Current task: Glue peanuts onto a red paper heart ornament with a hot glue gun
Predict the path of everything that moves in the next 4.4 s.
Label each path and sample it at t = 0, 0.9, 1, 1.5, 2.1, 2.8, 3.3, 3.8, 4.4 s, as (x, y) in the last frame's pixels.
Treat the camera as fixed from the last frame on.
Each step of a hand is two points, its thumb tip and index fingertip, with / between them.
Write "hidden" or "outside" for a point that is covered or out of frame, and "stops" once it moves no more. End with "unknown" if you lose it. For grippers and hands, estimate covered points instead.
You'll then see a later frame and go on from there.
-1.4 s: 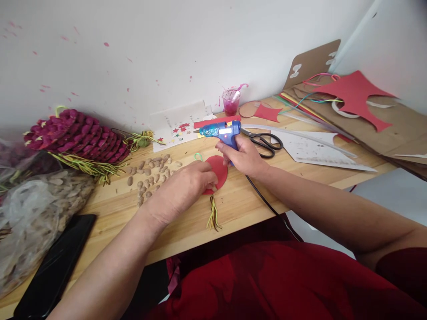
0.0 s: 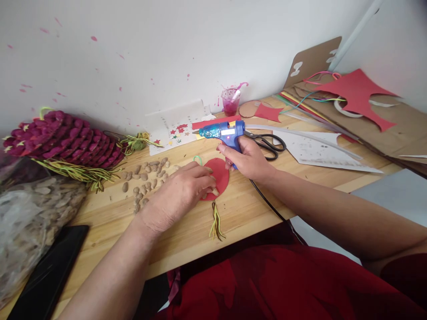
blue hot glue gun: (225, 132) (225, 132) (225, 132) (236, 122) (241, 127) (238, 153) stops
plump peanut shell: (216, 191) (216, 191) (216, 191) (217, 188) (183, 152) (185, 155) stops
left hand: (212, 187)/(218, 190) (216, 189)/(219, 194) (216, 189)/(218, 194) (213, 184)/(216, 188) (182, 154)/(182, 158) (181, 155)/(182, 160) (182, 156)/(183, 159) (182, 156)/(181, 161) (182, 157)/(181, 163)
right hand: (217, 145)/(224, 153) (216, 147)/(223, 154) (216, 147)/(223, 154) (222, 137)/(228, 143) (230, 144)/(226, 151) (227, 167)/(230, 174) stops

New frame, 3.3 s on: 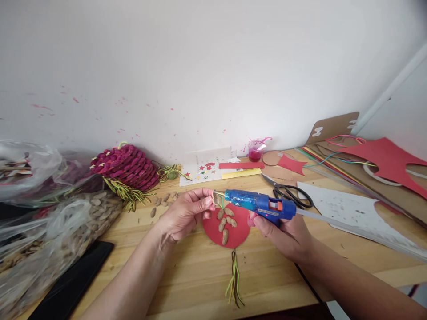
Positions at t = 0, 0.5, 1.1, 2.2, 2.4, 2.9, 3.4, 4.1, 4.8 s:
blue hot glue gun: (263, 205) (263, 204) (263, 203) (264, 204) (259, 211) (258, 210) (259, 209) (259, 208) (259, 190)
plump peanut shell: (216, 198) (215, 198) (214, 197) (208, 192) (207, 191) (209, 192) (207, 192) (206, 192) (214, 197)
left hand: (216, 199)/(212, 199) (215, 199)/(211, 201) (215, 200)/(211, 203) (210, 196)/(206, 198) (209, 195)/(205, 196) (211, 196)/(207, 197) (209, 195)/(205, 198) (209, 195)/(203, 198) (215, 200)/(212, 198)
right hand: (251, 219)/(252, 226) (253, 217)/(253, 226) (253, 216)/(253, 224) (252, 219)/(251, 222) (250, 226)/(246, 227) (250, 222)/(250, 229) (251, 223)/(251, 229) (251, 222)/(249, 227) (250, 203)/(252, 213)

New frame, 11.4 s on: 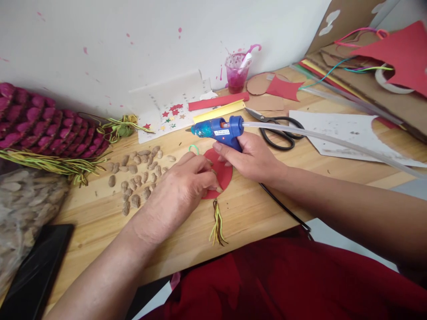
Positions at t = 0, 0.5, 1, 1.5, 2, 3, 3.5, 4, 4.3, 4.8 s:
blue hot glue gun: (222, 130) (227, 126) (221, 129) (221, 130) (220, 130) (221, 133) (222, 132) (250, 110) (244, 129) (241, 140)
slender peanut shell: (205, 189) (205, 189) (205, 189) (205, 189) (205, 189) (201, 187) (201, 187) (165, 141) (162, 143) (165, 147)
left hand: (214, 182)/(219, 191) (213, 183)/(219, 191) (203, 179)/(213, 178) (204, 187)/(200, 190) (197, 189)/(200, 194) (200, 184)/(198, 190) (196, 186)/(196, 190) (162, 142)/(165, 158) (158, 146)/(167, 161) (159, 146)/(168, 163)
right hand: (213, 144)/(219, 152) (215, 142)/(222, 151) (212, 144)/(218, 152) (212, 145)/(221, 156) (212, 146)/(220, 156) (213, 147)/(216, 154) (213, 147)/(221, 156) (239, 134)/(227, 151) (231, 152)/(233, 168) (228, 162)/(237, 178)

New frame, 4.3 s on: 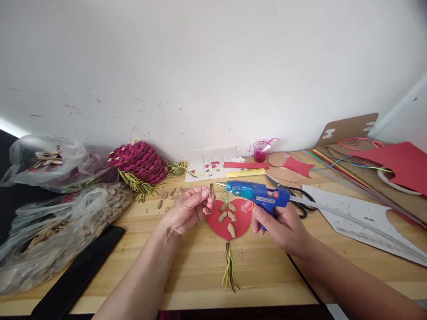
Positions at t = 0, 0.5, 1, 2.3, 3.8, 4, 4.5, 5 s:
right hand: (251, 206)/(252, 218) (249, 213)/(253, 226) (249, 213)/(253, 227) (249, 212)/(255, 229) stops

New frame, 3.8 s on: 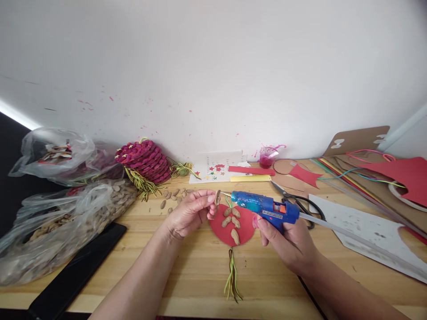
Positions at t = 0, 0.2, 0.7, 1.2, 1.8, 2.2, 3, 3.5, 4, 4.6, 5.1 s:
blue hot glue gun: (268, 208) (268, 208) (268, 208) (267, 208) (262, 214) (262, 215) (262, 215) (261, 214) (254, 196) stops
slender peanut shell: (218, 197) (218, 198) (218, 197) (217, 197) (215, 193) (216, 194) (215, 194) (214, 193) (228, 222) (227, 235) (228, 234)
left hand: (218, 198)/(213, 207) (218, 198)/(212, 207) (218, 198)/(212, 207) (217, 197)/(211, 206) (216, 194)/(210, 202) (216, 195)/(212, 201) (215, 194)/(210, 202) (214, 193)/(208, 203) (227, 224)/(221, 225) (228, 231)/(223, 237) (231, 231)/(225, 238)
right hand: (258, 218)/(265, 239) (258, 218)/(266, 238) (258, 218)/(265, 238) (257, 219)/(263, 239) (254, 225)/(261, 241) (253, 226)/(260, 242) (253, 226)/(263, 241) (252, 225)/(263, 241) (247, 204)/(246, 211) (245, 206)/(246, 216) (244, 206)/(250, 218)

